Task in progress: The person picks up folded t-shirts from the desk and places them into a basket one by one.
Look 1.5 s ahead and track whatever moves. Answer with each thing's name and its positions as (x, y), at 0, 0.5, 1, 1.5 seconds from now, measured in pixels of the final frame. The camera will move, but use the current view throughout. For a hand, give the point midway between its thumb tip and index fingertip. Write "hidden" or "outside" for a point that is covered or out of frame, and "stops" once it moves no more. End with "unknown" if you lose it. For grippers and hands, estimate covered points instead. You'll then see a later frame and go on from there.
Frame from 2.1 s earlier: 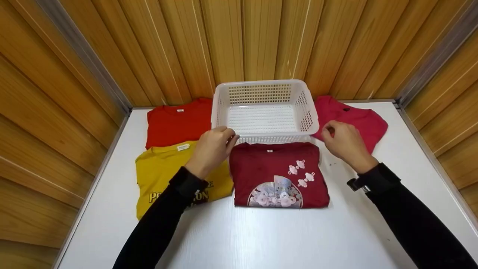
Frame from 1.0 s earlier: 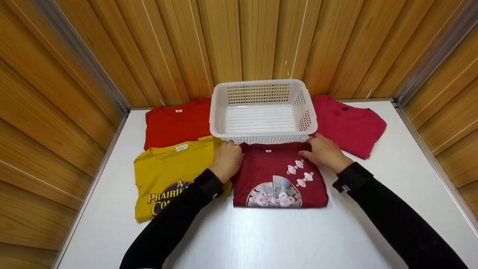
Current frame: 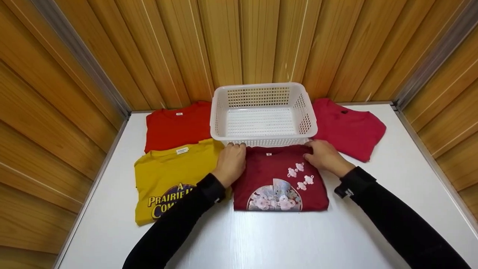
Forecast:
maroon t-shirt with floral print: (279, 179) (279, 177) (281, 168) (278, 164)
left hand: (246, 156) (246, 156) (245, 143) (244, 146)
right hand: (308, 153) (310, 151) (316, 142) (317, 140)

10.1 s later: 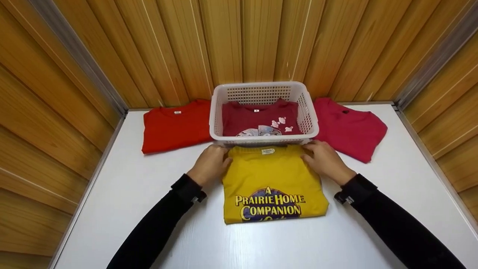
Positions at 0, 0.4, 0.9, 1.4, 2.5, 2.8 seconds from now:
yellow printed t-shirt: (273, 184) (272, 183) (272, 184) (270, 183) (269, 162) (269, 149)
left hand: (235, 158) (237, 156) (234, 158) (233, 157) (227, 137) (225, 128)
right hand: (305, 153) (304, 151) (304, 152) (304, 154) (317, 137) (321, 126)

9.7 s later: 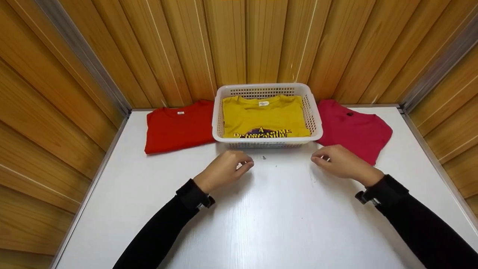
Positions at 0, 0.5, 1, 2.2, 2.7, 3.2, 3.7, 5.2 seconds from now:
plain pink t-shirt: (355, 131) (354, 129) (353, 134) (338, 173) (341, 176) (331, 183) (294, 179) (275, 183)
left hand: (258, 167) (262, 167) (257, 171) (280, 172) (316, 182) (305, 190) (269, 183) (246, 168)
right hand: (316, 162) (345, 132) (344, 138) (339, 167) (347, 169) (337, 175) (299, 171) (303, 161)

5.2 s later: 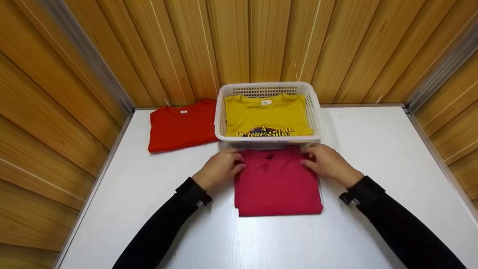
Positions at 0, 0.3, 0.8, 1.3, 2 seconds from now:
left hand: (248, 167) (248, 159) (248, 162) (248, 162) (248, 152)

